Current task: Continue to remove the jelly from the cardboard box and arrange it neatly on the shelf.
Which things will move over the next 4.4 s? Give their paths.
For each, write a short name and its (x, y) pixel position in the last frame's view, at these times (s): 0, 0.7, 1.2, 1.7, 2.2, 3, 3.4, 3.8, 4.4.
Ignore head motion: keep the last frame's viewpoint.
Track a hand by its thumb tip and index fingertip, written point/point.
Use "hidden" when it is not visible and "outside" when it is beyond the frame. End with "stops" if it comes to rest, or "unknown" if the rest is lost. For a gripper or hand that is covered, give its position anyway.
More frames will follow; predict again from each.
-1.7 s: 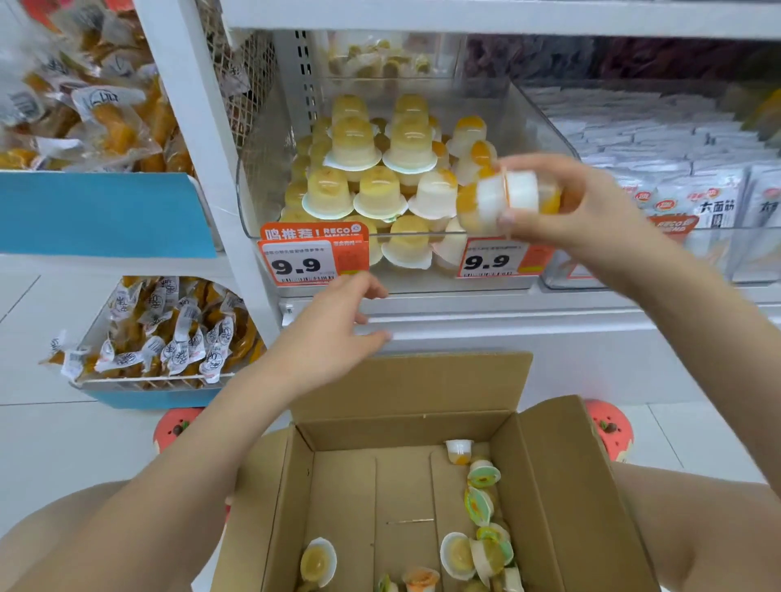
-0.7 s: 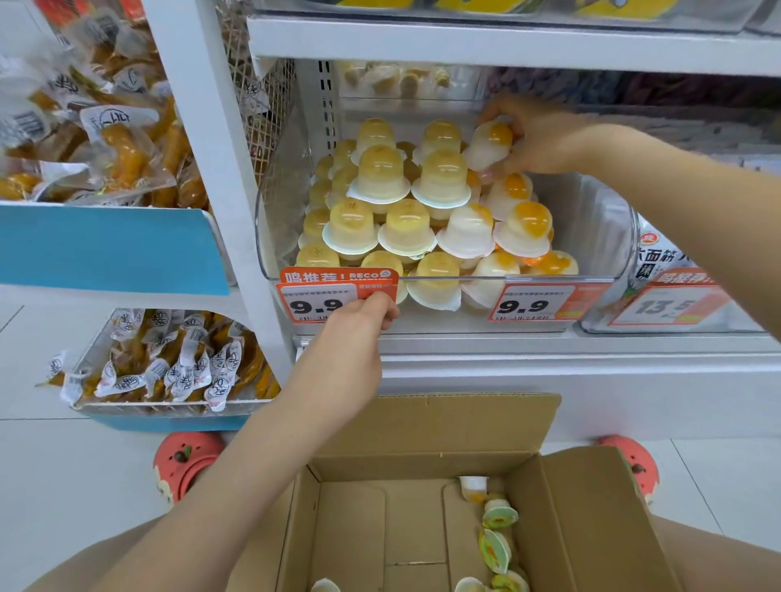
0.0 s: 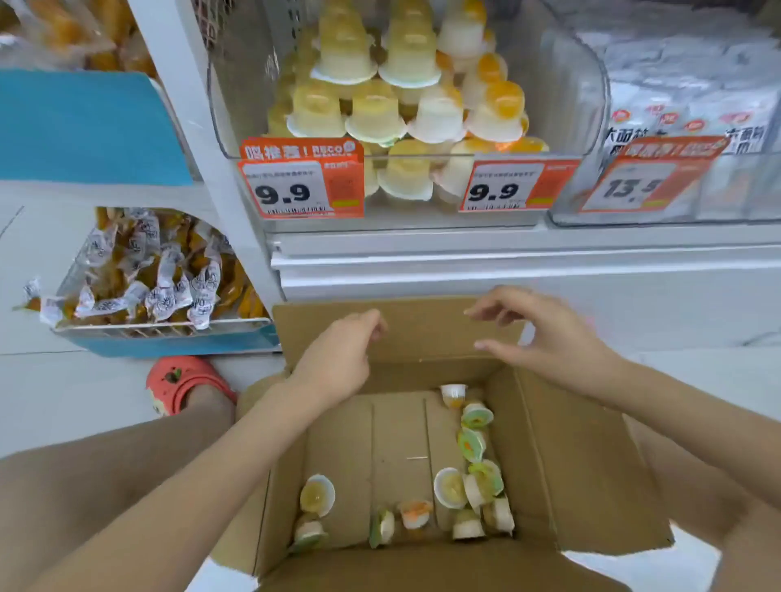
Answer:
orange-and-white jelly cup: (415, 514) (417, 504) (395, 449) (396, 399) (418, 365) (426, 326) (417, 329) (510, 110) (466, 64)
orange-and-white jelly cup: (454, 394) (454, 394) (451, 390) (434, 382) (457, 336) (468, 312) (460, 316) (560, 122) (483, 19)
left hand: (354, 349)/(384, 326) (427, 526)/(404, 499) (402, 472)/(391, 444) (401, 426)/(395, 372) (431, 366)/(427, 312) (441, 322)/(452, 305) (444, 330)/(445, 314) (395, 267)/(389, 231) (360, 253)/(359, 214)
right hand: (474, 341)/(467, 315) (443, 470)/(443, 443) (441, 395)/(464, 392) (428, 405)/(439, 377) (450, 365)/(439, 303) (449, 354)/(423, 277) (429, 356)/(411, 281) (506, 147)/(520, 90) (454, 63)/outside

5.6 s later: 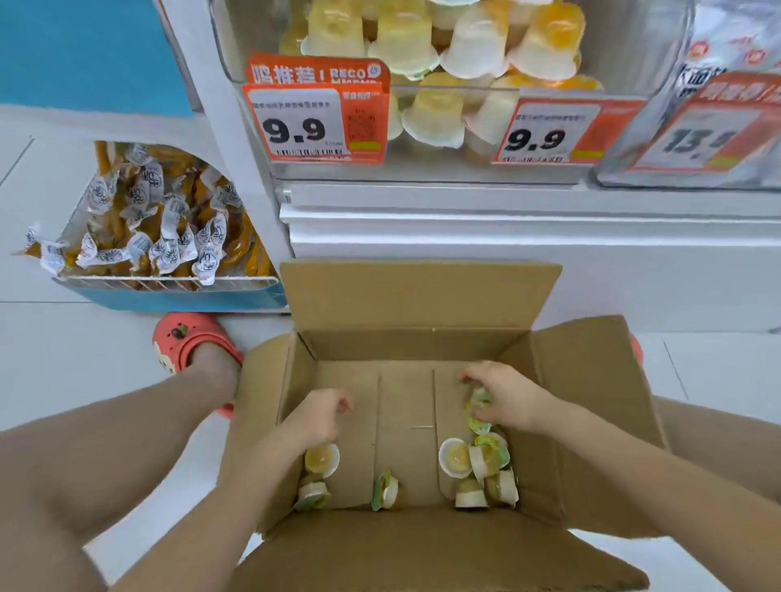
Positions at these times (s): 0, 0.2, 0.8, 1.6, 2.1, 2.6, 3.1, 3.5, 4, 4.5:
yellow jelly cup with green lid: (321, 459) (321, 459) (342, 427) (435, 241) (446, 231) outside outside hidden hidden hidden
yellow jelly cup with green lid: (483, 460) (480, 458) (470, 450) (484, 229) (485, 228) (570, 3) outside outside outside outside
left hand: (332, 432)/(348, 409) (323, 464)/(335, 431) (346, 430)/(338, 411) (447, 206)/(462, 220) (483, 207)/(492, 228) (389, 115)/(379, 127) (380, 149)/(353, 131) (373, 157)/(350, 132) (363, 163)/(349, 129) (366, 378)/(368, 355)
right hand: (473, 414)/(455, 387) (470, 459)/(453, 430) (468, 456)/(467, 432) (455, 270)/(452, 184) (438, 277)/(439, 188) (500, 21)/outside outside outside outside (458, 366)/(444, 348)

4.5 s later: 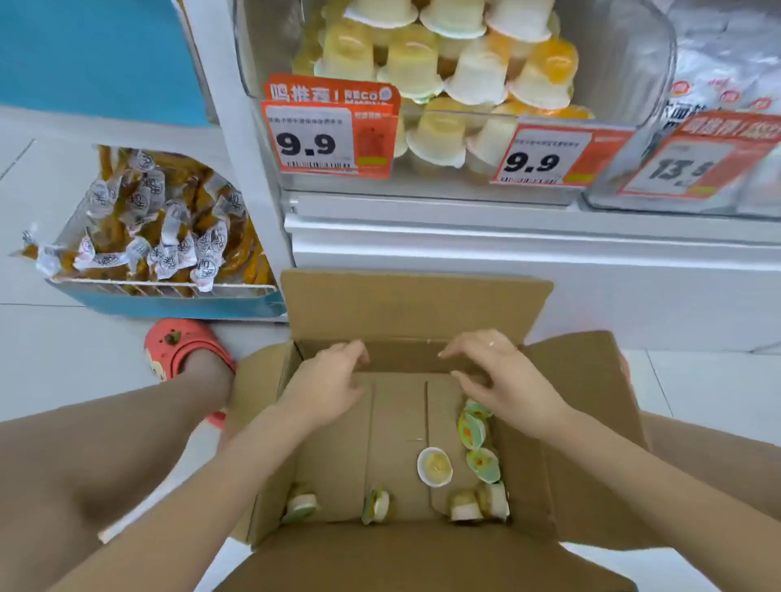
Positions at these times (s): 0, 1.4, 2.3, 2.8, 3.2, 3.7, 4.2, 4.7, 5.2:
yellow jelly cup with green lid: (376, 505) (396, 349) (453, 246) outside outside hidden hidden hidden hidden
yellow jelly cup with green lid: (434, 466) (450, 354) (497, 241) outside outside outside outside stops
yellow jelly cup with green lid: (300, 504) (300, 504) (300, 504) (300, 504) (300, 504) (300, 504) (300, 504) (330, 482) (359, 461)
yellow jelly cup with green lid: (483, 464) (483, 464) (483, 464) (483, 464) (483, 464) (483, 464) (483, 464) (483, 464) (458, 458)
left hand: (362, 388)/(364, 365) (399, 333)/(405, 340) (475, 234)/(484, 245) (346, 170)/(339, 141) (340, 174)/(331, 144) (340, 184)/(335, 147) (369, 344)/(373, 320) (301, 506)/(321, 477) (367, 469)/(367, 466)
right hand: (454, 376)/(441, 359) (441, 344)/(432, 341) (462, 274)/(459, 199) outside outside outside (506, 275)/(482, 254) (492, 454)/(467, 436) (459, 485)/(453, 449)

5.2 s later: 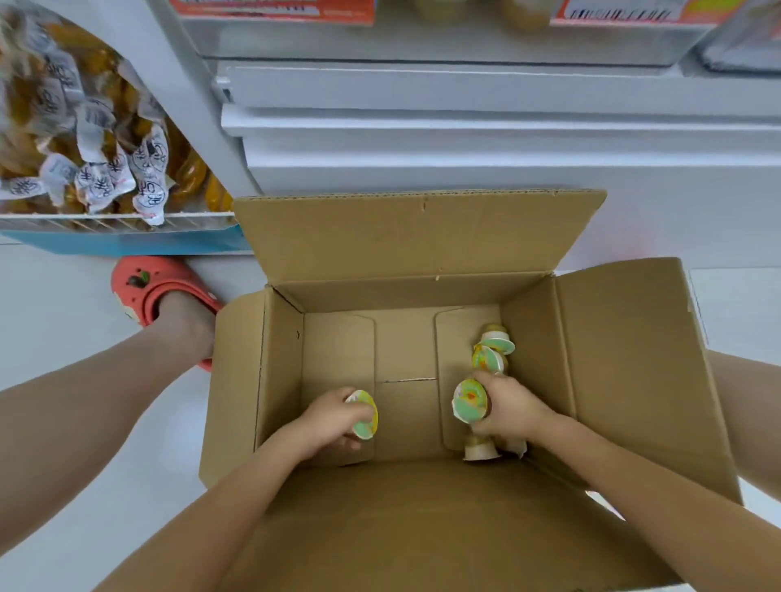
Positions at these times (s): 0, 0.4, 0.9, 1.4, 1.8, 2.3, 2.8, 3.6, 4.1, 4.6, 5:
yellow jelly cup with green lid: (361, 415) (385, 343) (469, 308) (447, 279) (395, 234) hidden outside outside stops
yellow jelly cup with green lid: (471, 400) (460, 310) (545, 271) (540, 260) (496, 207) outside outside outside stops
yellow jelly cup with green lid: (480, 448) (480, 448) (480, 448) (480, 448) (480, 448) (480, 448) (480, 448) (480, 448) (480, 448) (492, 465) (461, 415)
left hand: (372, 418)/(371, 414) (406, 262)/(438, 305) (483, 305)/(474, 218) (508, 298)/(493, 214) (464, 213)/(451, 171) unknown
right hand: (472, 428)/(465, 390) (433, 375)/(440, 289) (467, 393)/(480, 207) (477, 376)/(427, 175) (430, 293)/(415, 123) unknown

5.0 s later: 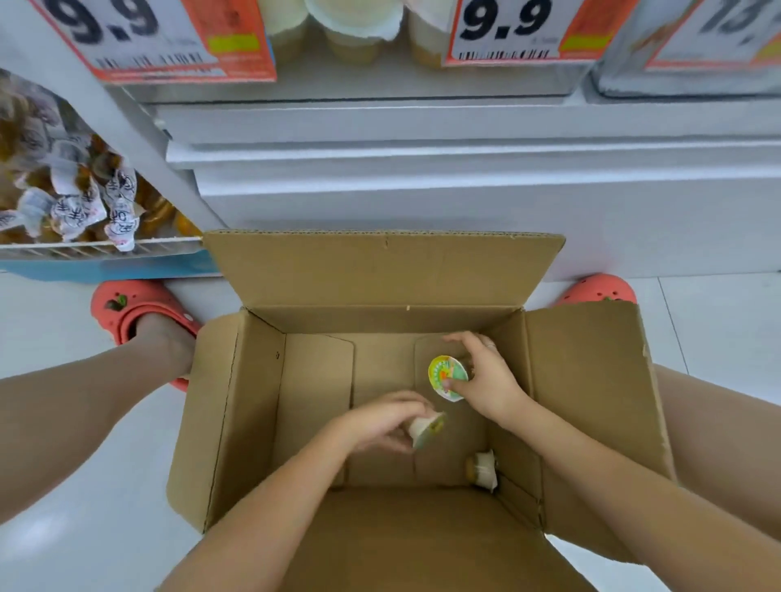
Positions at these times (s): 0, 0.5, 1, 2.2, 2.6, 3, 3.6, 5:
yellow jelly cup with green lid: (426, 428) (360, 271) outside outside stops
yellow jelly cup with green lid: (448, 377) (446, 296) outside outside stops
yellow jelly cup with green lid: (482, 470) (482, 470) (482, 470) (482, 470) (482, 470) (496, 462) (457, 440) outside
yellow jelly cup with green lid: (466, 380) (466, 380) (466, 380) (466, 380) (466, 380) (471, 362) (453, 353) outside
left hand: (431, 415)/(437, 411) (373, 309)/(376, 241) outside outside (405, 419)/(430, 404) (500, 477)/(499, 441) (461, 457)/(459, 424) outside
right hand: (443, 384)/(439, 341) (430, 305)/(427, 258) outside outside (482, 334)/(457, 328) (474, 363)/(464, 356) (462, 362)/(444, 343) outside

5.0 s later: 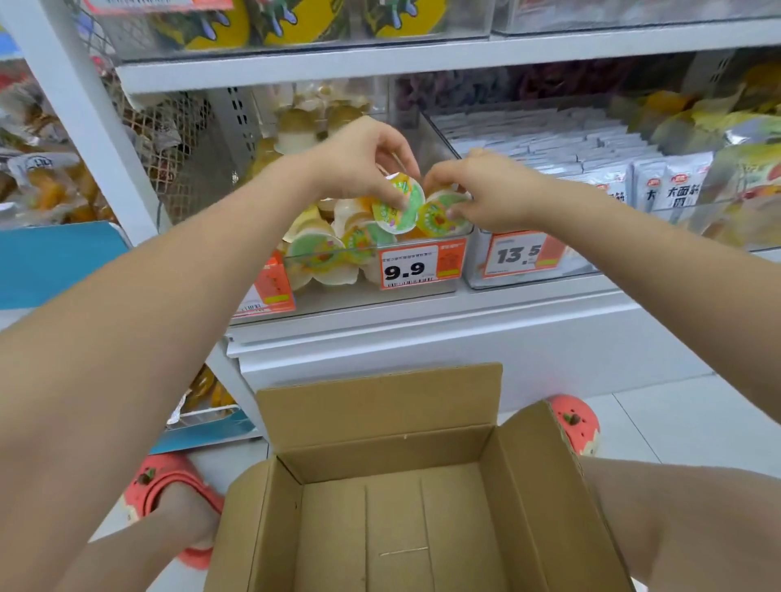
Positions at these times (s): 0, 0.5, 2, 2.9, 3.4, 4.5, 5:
yellow jelly cup with green lid: (398, 204) (405, 205) (403, 204) (401, 206) (398, 221) (396, 218) (392, 223)
left hand: (409, 209)/(417, 181) (406, 223)/(426, 182) (394, 218)/(407, 174) (398, 223)/(405, 182) (380, 222)/(409, 174) (350, 225)/(363, 205) (346, 237)/(360, 204)
right hand: (445, 213)/(422, 189) (444, 228)/(422, 196) (438, 217)/(433, 194) (452, 201)/(450, 179) (432, 221)/(427, 194) (398, 212)/(385, 195) (397, 220)/(382, 191)

